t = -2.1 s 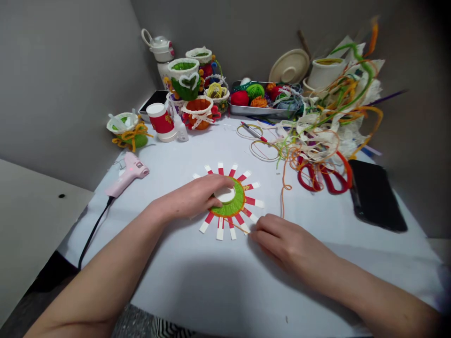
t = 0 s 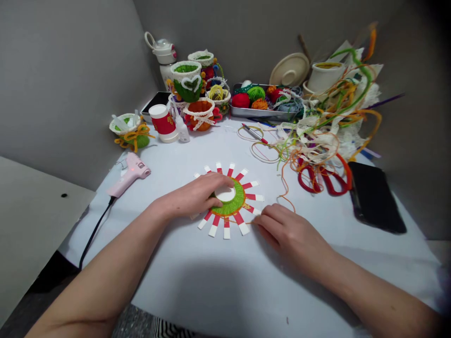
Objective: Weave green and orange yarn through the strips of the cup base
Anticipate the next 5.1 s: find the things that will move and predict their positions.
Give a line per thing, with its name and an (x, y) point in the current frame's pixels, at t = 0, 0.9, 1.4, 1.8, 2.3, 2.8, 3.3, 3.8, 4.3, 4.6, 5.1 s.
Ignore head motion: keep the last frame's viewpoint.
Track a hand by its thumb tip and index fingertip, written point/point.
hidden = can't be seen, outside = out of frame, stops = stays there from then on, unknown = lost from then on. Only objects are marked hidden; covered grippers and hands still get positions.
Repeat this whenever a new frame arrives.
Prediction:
orange yarn strand: (283, 196) (285, 191) (285, 199) (286, 193) (287, 186) (287, 185) (282, 199) (288, 186) (288, 184) (288, 185) (284, 197)
left hand: (219, 201)/(235, 190) (228, 201)/(237, 186) (219, 199)/(236, 192) (220, 200)/(236, 192) (224, 203)/(236, 195) (223, 198)/(237, 187) (219, 199)/(235, 194) (219, 201)/(235, 196) (231, 208)/(237, 187) (223, 199)/(238, 188) (215, 201)/(235, 193)
right hand: (260, 222)/(257, 229) (254, 208)/(250, 211) (260, 231)/(257, 240) (265, 223)/(261, 230) (253, 202)/(254, 207) (258, 204)/(253, 207) (260, 235)/(260, 246) (263, 209)/(258, 215) (259, 202)/(255, 206) (258, 204)/(253, 207) (262, 232)/(256, 241)

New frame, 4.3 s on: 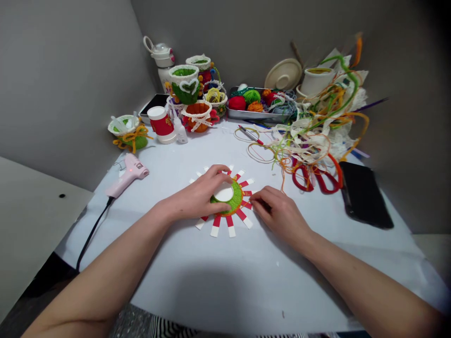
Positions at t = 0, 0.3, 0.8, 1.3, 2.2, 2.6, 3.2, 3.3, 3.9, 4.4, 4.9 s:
orange yarn strand: (283, 183) (282, 183) (279, 195) (277, 186) (278, 182) (278, 195) (280, 181) (280, 179) (279, 179) (281, 192) (280, 186)
left hand: (229, 207)/(234, 186) (221, 198)/(235, 187) (213, 200)/(232, 192) (213, 200)/(230, 194) (222, 199)/(234, 184) (216, 201)/(232, 190) (217, 201)/(234, 192) (217, 202)/(234, 193) (224, 201)/(234, 187) (215, 199)/(234, 192) (216, 200)/(233, 194)
right hand: (255, 200)/(252, 205) (255, 203)/(250, 206) (258, 229)/(253, 239) (252, 211)/(250, 216) (252, 206)/(247, 207) (258, 230)/(255, 238) (253, 205)/(251, 210) (251, 200)/(250, 205) (250, 203)/(247, 205) (256, 232)/(256, 244) (252, 211)/(251, 216)

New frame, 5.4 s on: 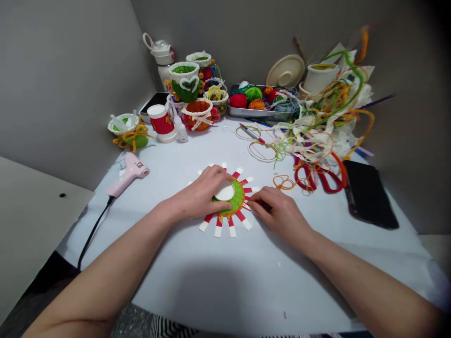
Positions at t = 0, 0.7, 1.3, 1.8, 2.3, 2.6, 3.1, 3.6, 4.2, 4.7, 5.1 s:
orange yarn strand: (283, 182) (286, 203) (295, 190) (295, 190) (297, 198) (296, 203) (299, 195) (299, 195) (299, 209) (300, 206) (301, 203)
left hand: (230, 205)/(235, 185) (215, 199)/(234, 189) (216, 200)/(233, 190) (232, 204)/(235, 185) (220, 199)/(235, 187) (221, 200)/(235, 189) (221, 200)/(234, 189) (231, 205)/(234, 184) (216, 198)/(234, 190) stops
right hand: (251, 201)/(251, 206) (256, 232)/(256, 242) (251, 204)/(250, 208) (250, 202)/(249, 207) (256, 226)/(253, 234) (253, 235)/(254, 247) (250, 208)/(249, 213) (250, 204)/(248, 209) (255, 229)/(252, 237) (259, 218)/(256, 223) (251, 199)/(252, 204)

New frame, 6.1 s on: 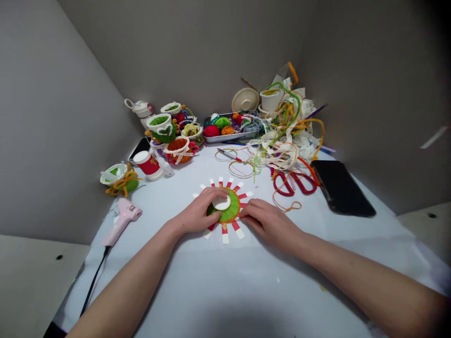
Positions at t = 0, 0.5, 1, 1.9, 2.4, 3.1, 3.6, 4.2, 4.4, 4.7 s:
paper cup base with red-white strips and green weaving: (223, 206) (221, 207) (222, 213) (223, 210) (220, 209) (219, 214) (219, 213) (217, 209) (218, 211) (217, 214)
orange yarn strand: (289, 208) (285, 209) (282, 216) (293, 213) (291, 214) (283, 219) (296, 221) (295, 221) (292, 220) (288, 221)
left hand: (219, 213)/(229, 201) (224, 213)/(226, 200) (223, 221)/(226, 207) (218, 217)/(228, 209) (222, 215)/(224, 198) (219, 221)/(223, 205) (219, 220)/(224, 204) (216, 214)/(223, 199) (215, 217)/(224, 202) (213, 220)/(226, 205)
right hand: (243, 217)/(239, 219) (244, 225)/(241, 233) (252, 245)/(251, 257) (245, 218)/(246, 223) (246, 219)/(243, 225) (253, 241)/(259, 254) (244, 215)/(246, 221) (244, 218)/(241, 222) (245, 226)/(241, 231) (249, 241)/(251, 251)

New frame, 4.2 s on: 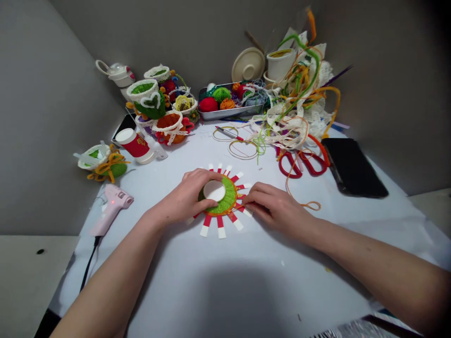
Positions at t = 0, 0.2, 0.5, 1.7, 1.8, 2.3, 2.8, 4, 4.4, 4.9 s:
orange yarn strand: (306, 205) (303, 205) (298, 205) (293, 207) (295, 206) (292, 209) (285, 184) (282, 187) (281, 208) (278, 184)
left hand: (216, 199)/(224, 183) (215, 202)/(224, 186) (213, 205)/(227, 190) (214, 206)/(225, 190) (214, 206)/(225, 190) (213, 207)/(224, 192) (213, 208)/(225, 193) (207, 201)/(223, 195) (210, 204)/(226, 197) (208, 204)/(224, 200)
right hand: (247, 203)/(243, 207) (249, 212)/(244, 217) (253, 227)/(255, 236) (259, 231)/(259, 240) (259, 225)/(262, 235) (258, 236)/(259, 248) (247, 204)/(247, 209) (248, 212)/(241, 215) (249, 238)/(252, 248) (247, 208)/(247, 213)

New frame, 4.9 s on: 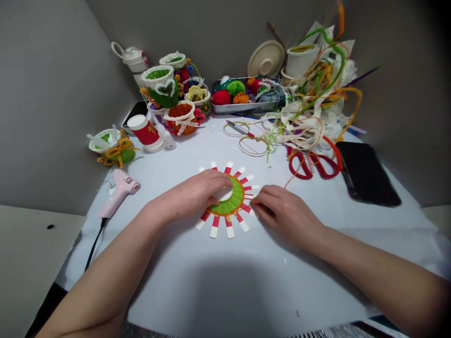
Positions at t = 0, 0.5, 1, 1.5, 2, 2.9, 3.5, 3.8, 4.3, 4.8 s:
orange yarn strand: (288, 183) (288, 183) (289, 185) (290, 198) (291, 206) (287, 182) (288, 184) (287, 197) (282, 212) (287, 188)
left hand: (215, 197)/(232, 195) (231, 203)/(231, 182) (218, 197)/(234, 187) (217, 199)/(232, 189) (216, 201)/(231, 195) (215, 201)/(235, 193) (222, 198)/(236, 185) (217, 200)/(236, 195) stops
right hand: (254, 204)/(253, 210) (253, 202)/(251, 205) (256, 209)/(251, 213) (262, 227)/(263, 237) (259, 236)/(257, 242) (253, 200)/(251, 206) (252, 205)/(245, 205) (255, 227)/(250, 233) (250, 240)/(256, 257) (253, 210)/(252, 215)

